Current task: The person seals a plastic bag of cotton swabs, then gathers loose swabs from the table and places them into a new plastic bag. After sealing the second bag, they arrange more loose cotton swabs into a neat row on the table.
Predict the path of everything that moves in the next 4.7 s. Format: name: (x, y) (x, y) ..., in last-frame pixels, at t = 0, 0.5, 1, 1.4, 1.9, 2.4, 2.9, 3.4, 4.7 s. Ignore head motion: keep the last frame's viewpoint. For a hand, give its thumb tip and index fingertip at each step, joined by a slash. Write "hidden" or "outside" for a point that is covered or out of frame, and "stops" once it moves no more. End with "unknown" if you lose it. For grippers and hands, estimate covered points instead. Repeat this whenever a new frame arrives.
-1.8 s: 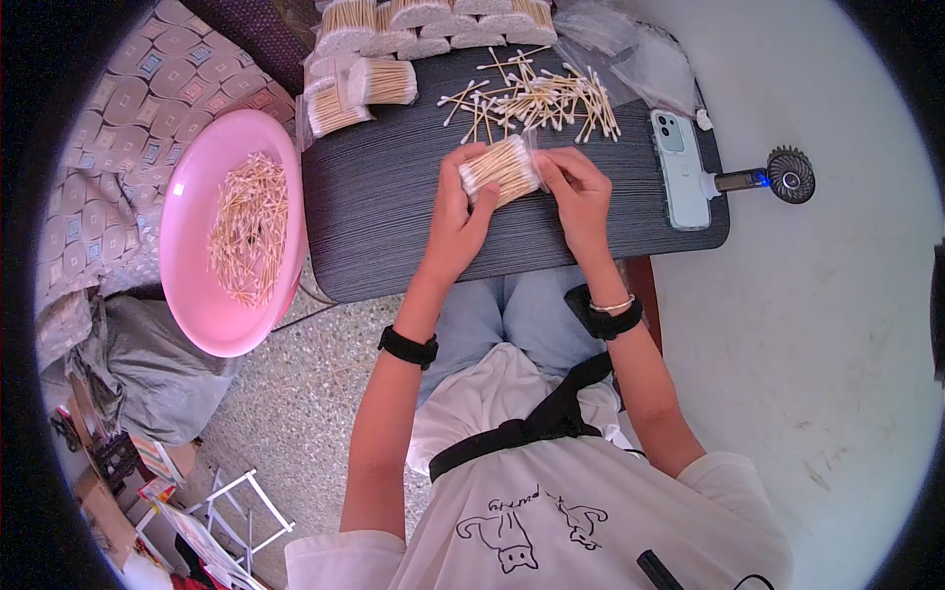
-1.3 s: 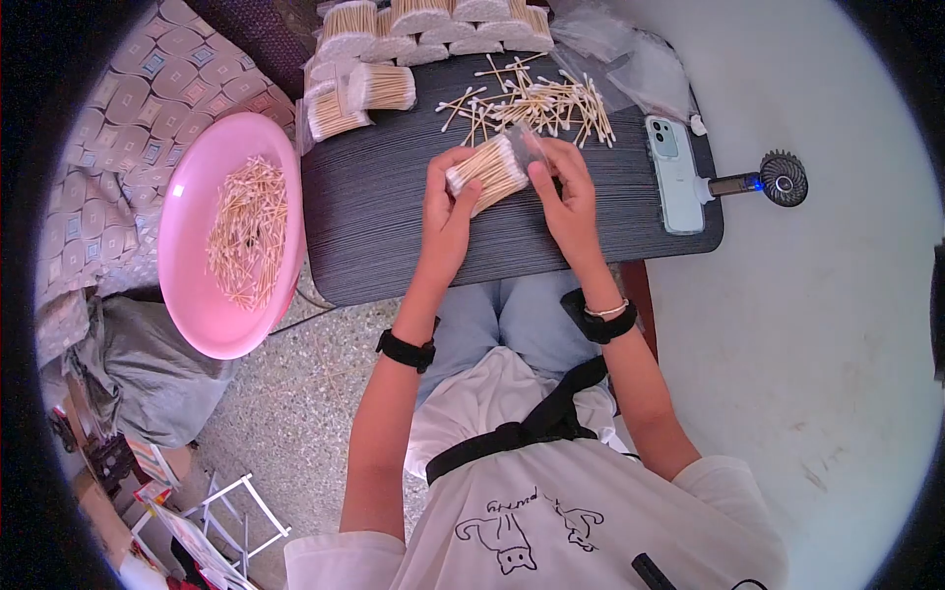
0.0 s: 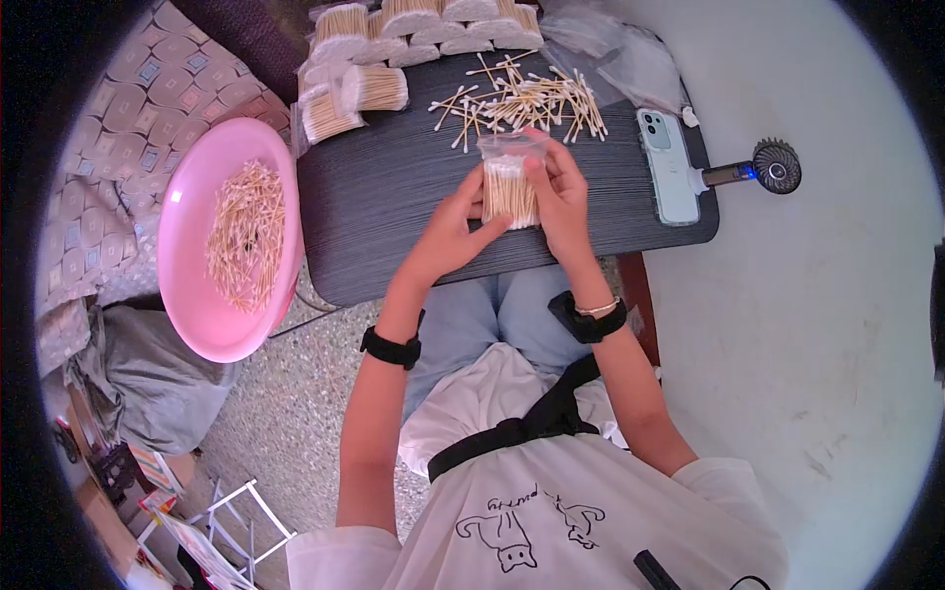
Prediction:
clear plastic bag of cotton swabs: (509, 189) (512, 193) (501, 190) (504, 199) (508, 201) (512, 207) (517, 207) (512, 207) (497, 196)
left hand: (511, 220)/(498, 161) (514, 228)/(492, 166) (501, 196)/(489, 158) (490, 197)/(504, 167) (491, 197)/(504, 174) (500, 190)/(505, 184) (507, 186)/(517, 180) (488, 181)/(512, 180) (475, 165)/(492, 162)
right hand: (526, 160)/(526, 133) (533, 158)/(527, 134) (518, 172)/(518, 135) (515, 191)/(501, 157) (516, 196)/(500, 162) (516, 190)/(505, 167) (527, 179)/(514, 166) (531, 178)/(518, 170) (518, 174)/(515, 150)

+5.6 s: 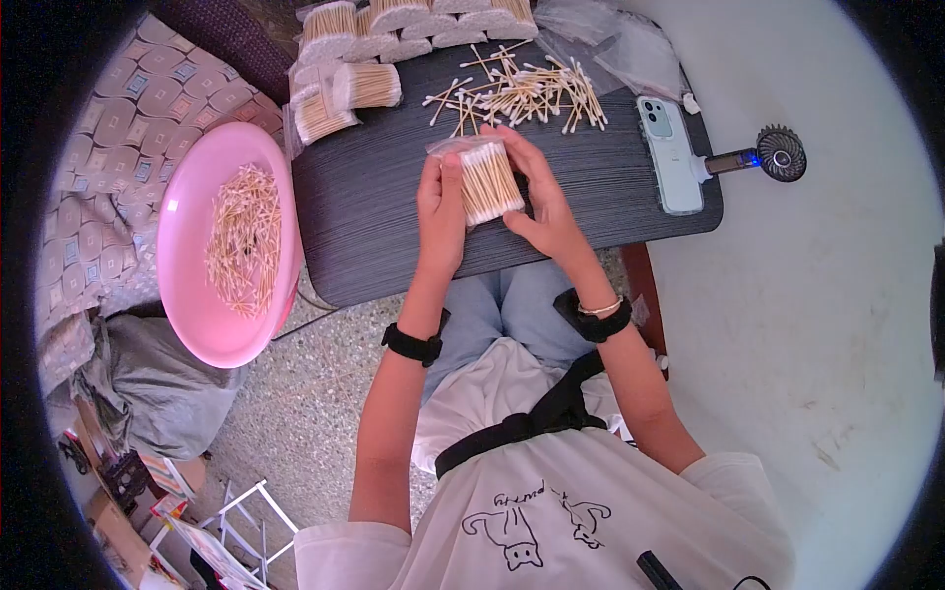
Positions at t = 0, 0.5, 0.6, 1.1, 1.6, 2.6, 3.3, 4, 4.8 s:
clear plastic bag of cotton swabs: (486, 181) (492, 184) (492, 184) (502, 179) (506, 175) (495, 164) (497, 163) (488, 158) (478, 154)
left hand: (447, 155)/(469, 151) (459, 159)/(474, 151) (459, 159)/(474, 151) (520, 201)/(480, 140) (515, 212)/(487, 133) (486, 196)/(459, 141) (482, 192)/(466, 133) (491, 176)/(463, 138) (483, 176)/(448, 141)
right hand: (503, 211)/(502, 133) (511, 206)/(506, 139) (509, 206)/(506, 139) (524, 166)/(537, 124) (555, 151)/(559, 143) (563, 156)/(556, 151) (561, 161)/(551, 165) (541, 173)/(538, 151) (557, 154)/(566, 116)

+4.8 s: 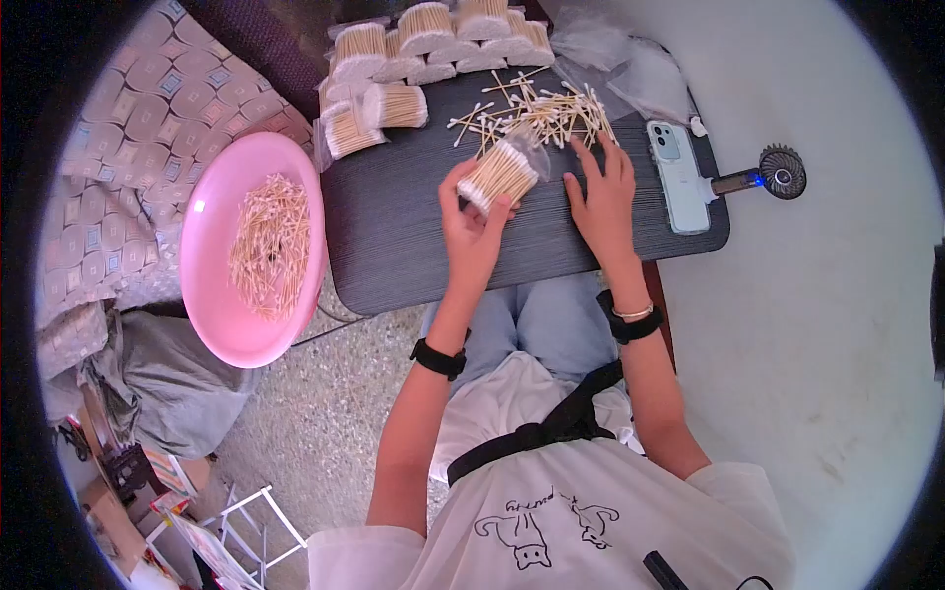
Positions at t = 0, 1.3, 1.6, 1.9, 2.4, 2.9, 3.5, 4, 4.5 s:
clear plastic bag of cotton swabs: (499, 176) (443, 213) stops
small bunch of loose cotton swabs: hidden (569, 201) (555, 201) (549, 200) (552, 201) (590, 197) (562, 207) (558, 203) (558, 200)
left hand: (504, 196)/(471, 163) (549, 241)/(552, 198) (550, 227)/(549, 187) (551, 226)/(551, 186) (552, 218)/(551, 193) (537, 234)/(540, 219) (552, 214)/(552, 196) (551, 202)/(552, 188) (545, 197)/(549, 177)
right hand: (572, 177)/(580, 140) (583, 211)/(586, 197) (572, 217)/(567, 186) (573, 214)/(566, 184) (582, 209)/(575, 195) (607, 206)/(603, 192) (577, 214)/(571, 197) (574, 200)/(570, 189) (575, 192)/(567, 179)

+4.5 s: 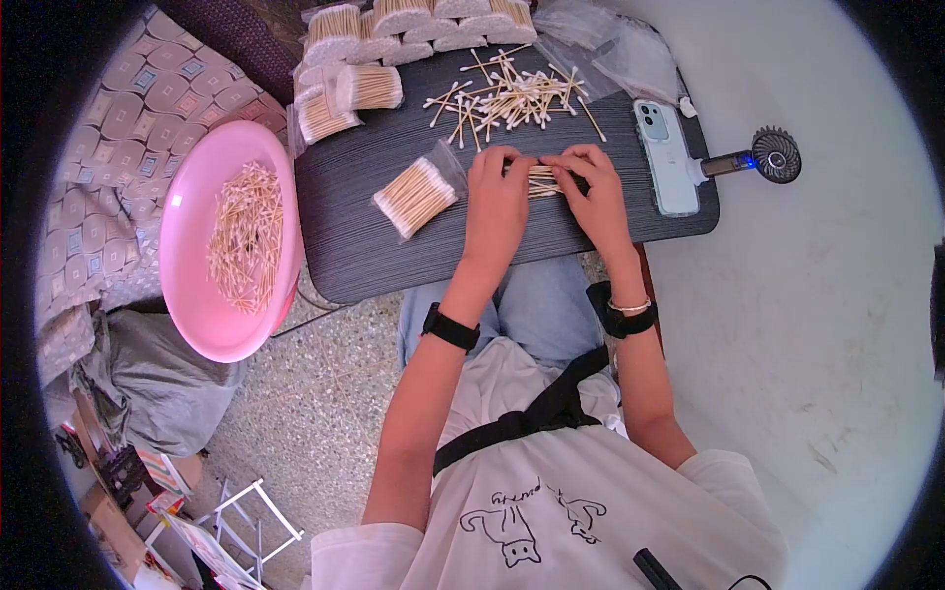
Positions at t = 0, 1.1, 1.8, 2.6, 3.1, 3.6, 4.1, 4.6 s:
left hand: (524, 178)/(529, 156) (547, 207)/(535, 161) stops
right hand: (557, 172)/(549, 159) (575, 189)/(571, 175) (562, 176)/(555, 160) (559, 169)/(556, 159) (560, 166)/(557, 157) (564, 175)/(559, 164) (562, 179)/(556, 161) (562, 185)/(554, 168)

